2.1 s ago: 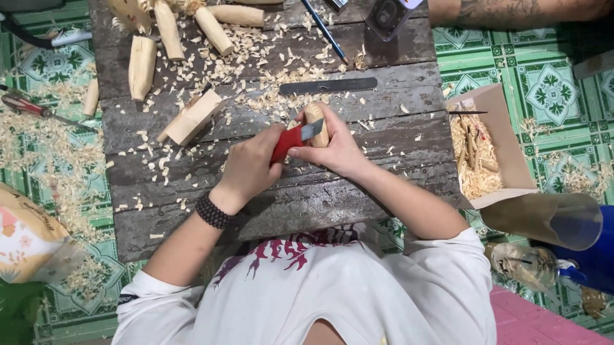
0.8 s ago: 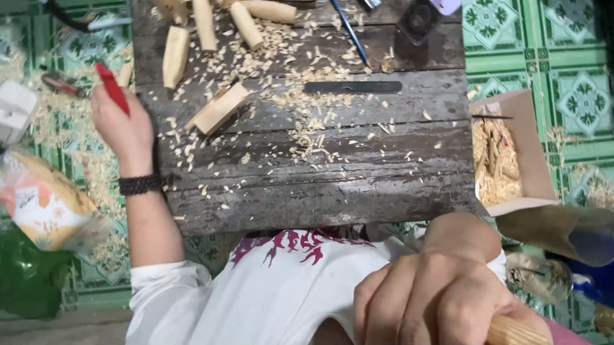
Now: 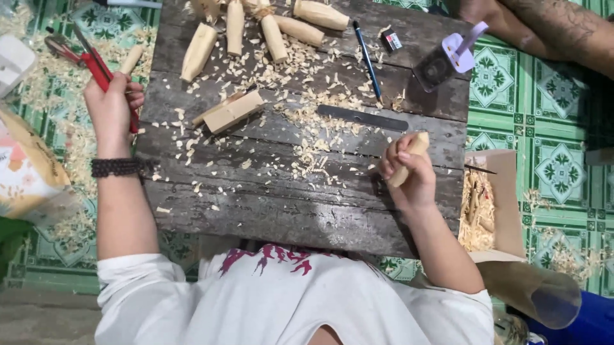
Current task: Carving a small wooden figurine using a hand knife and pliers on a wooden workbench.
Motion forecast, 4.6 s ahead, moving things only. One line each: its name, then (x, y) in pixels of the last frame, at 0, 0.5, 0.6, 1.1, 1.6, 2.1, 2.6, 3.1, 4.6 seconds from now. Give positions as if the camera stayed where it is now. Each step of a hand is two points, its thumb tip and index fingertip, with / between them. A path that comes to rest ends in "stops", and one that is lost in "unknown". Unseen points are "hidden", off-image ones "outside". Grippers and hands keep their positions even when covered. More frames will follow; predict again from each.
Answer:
red utility knife: (103, 75) (92, 68) (100, 74) (327, 141) (329, 150) (330, 143) (328, 143) (338, 137) (327, 153)
small tapered wooden carving piece: (409, 159) (386, 160) (387, 161) (369, 152) (367, 142) (370, 143) (368, 140) (376, 142) (363, 143)
left hand: (116, 76)/(126, 76) (114, 73)/(116, 71) (115, 74)/(114, 69) (313, 140)/(312, 136) (318, 154)/(316, 144) (317, 149)/(315, 140) (319, 147)/(315, 136) (326, 146)/(322, 134) (316, 160)/(312, 148)
right hand: (400, 157)/(403, 149) (380, 153)/(381, 149) (378, 153)/(378, 149) (344, 168)/(358, 136) (337, 155)/(355, 129) (348, 139)/(359, 133) (346, 145)/(360, 129) (361, 134)/(367, 132) (325, 161)/(358, 118)

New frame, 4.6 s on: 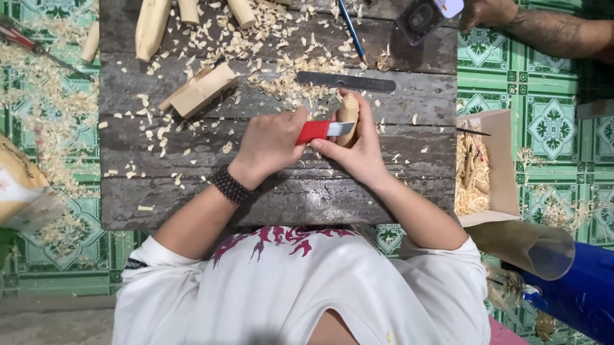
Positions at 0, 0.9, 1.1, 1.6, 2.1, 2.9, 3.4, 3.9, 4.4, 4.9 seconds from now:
red utility knife: (310, 131) (309, 122) (307, 118) (301, 124) (307, 129) (306, 124) (308, 121) (305, 116) (307, 119) (304, 125)
left hand: (299, 140)/(294, 128) (293, 137)/(291, 118) (296, 132)/(291, 117) (291, 132)/(284, 120) (294, 133)/(289, 123) (293, 136)/(287, 121) (290, 128)/(288, 112) (291, 130)/(288, 109) (292, 126)/(291, 110) (289, 132)/(292, 112)
right hand: (309, 141)/(341, 91) (313, 129)/(334, 104) (316, 126)/(329, 109) (316, 138)/(332, 94) (317, 132)/(330, 103) (320, 124)/(330, 100) (319, 120)/(323, 106) (324, 116)/(328, 105) (326, 112)/(328, 105) (316, 127)/(330, 99)

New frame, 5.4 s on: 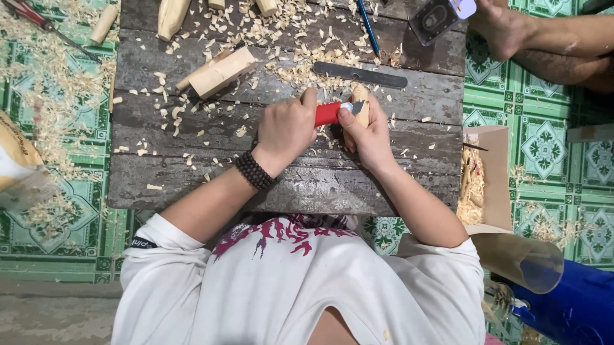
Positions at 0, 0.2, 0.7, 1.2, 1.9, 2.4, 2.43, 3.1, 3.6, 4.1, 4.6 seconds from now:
right hand: (341, 106)/(348, 107) (344, 103)/(350, 109) (343, 103)/(349, 98) (334, 115)/(344, 91) (346, 95)/(346, 94) (331, 108)/(349, 85) (329, 113)/(349, 85) (321, 128)/(350, 83) (323, 125)/(352, 80) (329, 116)/(349, 82) (333, 111)/(347, 84)

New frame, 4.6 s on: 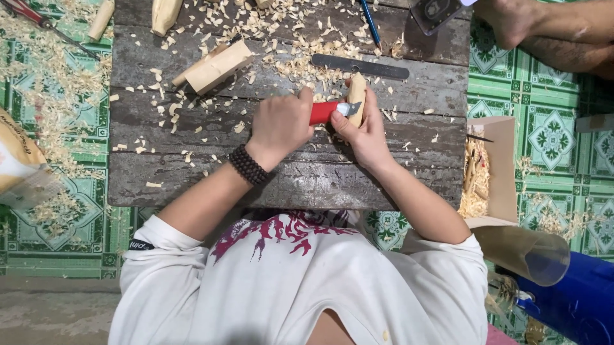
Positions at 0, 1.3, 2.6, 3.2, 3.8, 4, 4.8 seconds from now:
red utility knife: (320, 112) (316, 108) (271, 90) (240, 98) stops
small tapered wooden carving piece: (356, 99) (357, 98) (547, 328) hidden hidden hidden hidden
left hand: (303, 115)/(301, 105) (303, 106)/(298, 100) (286, 99)/(291, 90) (247, 99)/(251, 85) (242, 99)/(243, 93) (239, 99)/(240, 92) (237, 101)/(241, 90)
right hand: (333, 109)/(348, 81) (334, 114)/(351, 73) (459, 305)/(473, 319) (469, 334)/outside (463, 324)/outside (457, 319)/outside (462, 334)/outside

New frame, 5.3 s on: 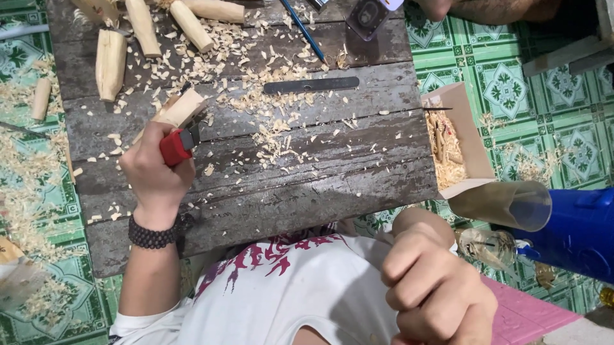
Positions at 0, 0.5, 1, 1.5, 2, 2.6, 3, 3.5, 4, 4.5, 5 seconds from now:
red utility knife: (176, 147) (197, 147) (247, 125) (257, 133) (262, 130) (255, 130) (257, 129) (258, 134) (256, 123) (245, 109) (162, 102)
small tapered wooden carving piece: hidden (482, 211) (286, 121) (285, 117) (288, 114) (284, 113) (283, 113) (282, 114) (285, 102) (292, 96) (494, 40)
left hand: (178, 144)/(176, 132) (202, 136)/(200, 134) (242, 134)/(233, 120) (247, 142)/(242, 126) (249, 141)/(244, 125) (243, 140)/(241, 120) (243, 139)/(241, 122) (242, 143)/(239, 124) (234, 127)/(232, 114) (237, 119)/(239, 106) (195, 104)/(198, 108)
right hand: (399, 334)/(438, 342) (433, 222)/(450, 222) (301, 94)/(265, 103) (253, 145)/(273, 103) (264, 126)/(276, 108) (255, 146)/(272, 96) (255, 148)/(266, 97) (256, 148)/(267, 102) (267, 127)/(273, 92) (274, 112)/(276, 85) (515, 37)/(502, 25)

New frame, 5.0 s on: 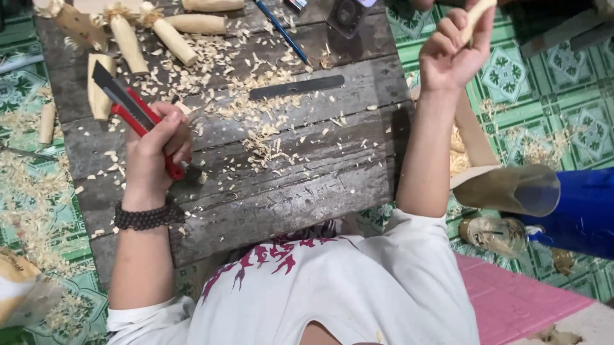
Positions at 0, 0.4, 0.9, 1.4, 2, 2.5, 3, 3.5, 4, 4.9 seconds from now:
red utility knife: (142, 119) (154, 113) (166, 124) (198, 136) (190, 147) (64, 141) (243, 144) (243, 142) (243, 146) (254, 138)
small tapered wooden carving piece: (473, 21) (457, 34) (448, 34) (274, 126) (266, 125) (325, 79) (267, 124) (266, 121) (269, 127) (274, 118)
left hand: (175, 117)/(178, 121) (192, 116)/(189, 119) (200, 124)/(205, 128) (220, 134)/(233, 137) (210, 147)/(236, 147) (37, 119)/(32, 86) (241, 155)/(238, 130) (237, 152)/(230, 135) (238, 151)/(234, 137) (246, 151)/(236, 137)
right hand: (495, 15)/(479, 4) (474, 15)/(459, 12) (469, 17)/(461, 8) (269, 116)/(262, 119) (244, 138)/(253, 113) (319, 71)/(315, 51) (257, 151)/(254, 105) (250, 148)/(247, 100) (252, 162)/(249, 100) (255, 135)/(260, 110)

